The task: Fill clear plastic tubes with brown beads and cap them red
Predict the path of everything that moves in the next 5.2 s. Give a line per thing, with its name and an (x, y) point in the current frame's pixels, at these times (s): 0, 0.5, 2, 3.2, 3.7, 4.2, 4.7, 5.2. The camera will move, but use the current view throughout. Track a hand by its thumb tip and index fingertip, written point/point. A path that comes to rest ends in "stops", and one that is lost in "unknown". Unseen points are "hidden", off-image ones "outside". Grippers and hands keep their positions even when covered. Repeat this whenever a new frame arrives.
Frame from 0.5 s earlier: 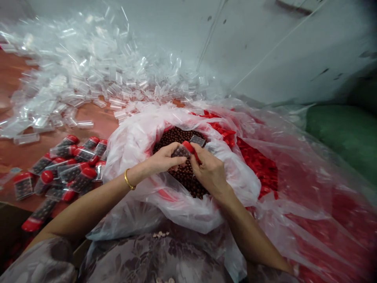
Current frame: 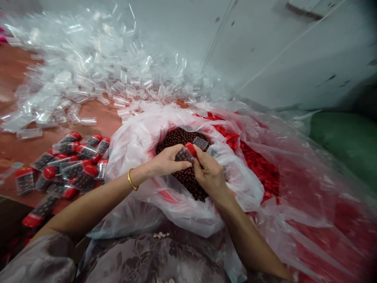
clear plastic tube of brown beads: (184, 156) (181, 156) hidden hidden hidden (71, 183) stops
red cap: (191, 149) (188, 154) hidden hidden (78, 173) stops
clear plastic tube of brown beads: (200, 143) (200, 143) (193, 143) (191, 150) (191, 155) (187, 158) (186, 158) (187, 162)
red cap: hidden hidden hidden (248, 129) (215, 150) (195, 152) (193, 153) (193, 158)
left hand: (194, 164)/(186, 158) (190, 164)/(184, 160) (105, 159)/(107, 150) (191, 155)/(192, 153) (199, 164)/(196, 153) (198, 166)/(193, 160) (192, 164)/(189, 160) (195, 171)/(188, 165)
right hand: (195, 158)/(191, 143) (192, 163)/(184, 149) (195, 150)/(195, 146) (252, 130)/(243, 128) (218, 155)/(209, 152) (199, 157)/(190, 149) (197, 160)/(187, 149) (198, 156)/(191, 164)

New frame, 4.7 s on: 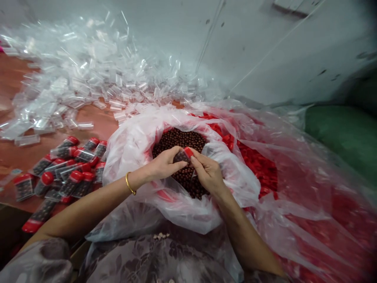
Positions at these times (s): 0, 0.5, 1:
red cap: (188, 153) (189, 157) (185, 170)
left hand: (188, 163)/(185, 160) (191, 170)/(184, 165) (182, 178)/(180, 175)
right hand: (192, 159)/(183, 149) (193, 155)/(187, 164) (184, 144)/(172, 132)

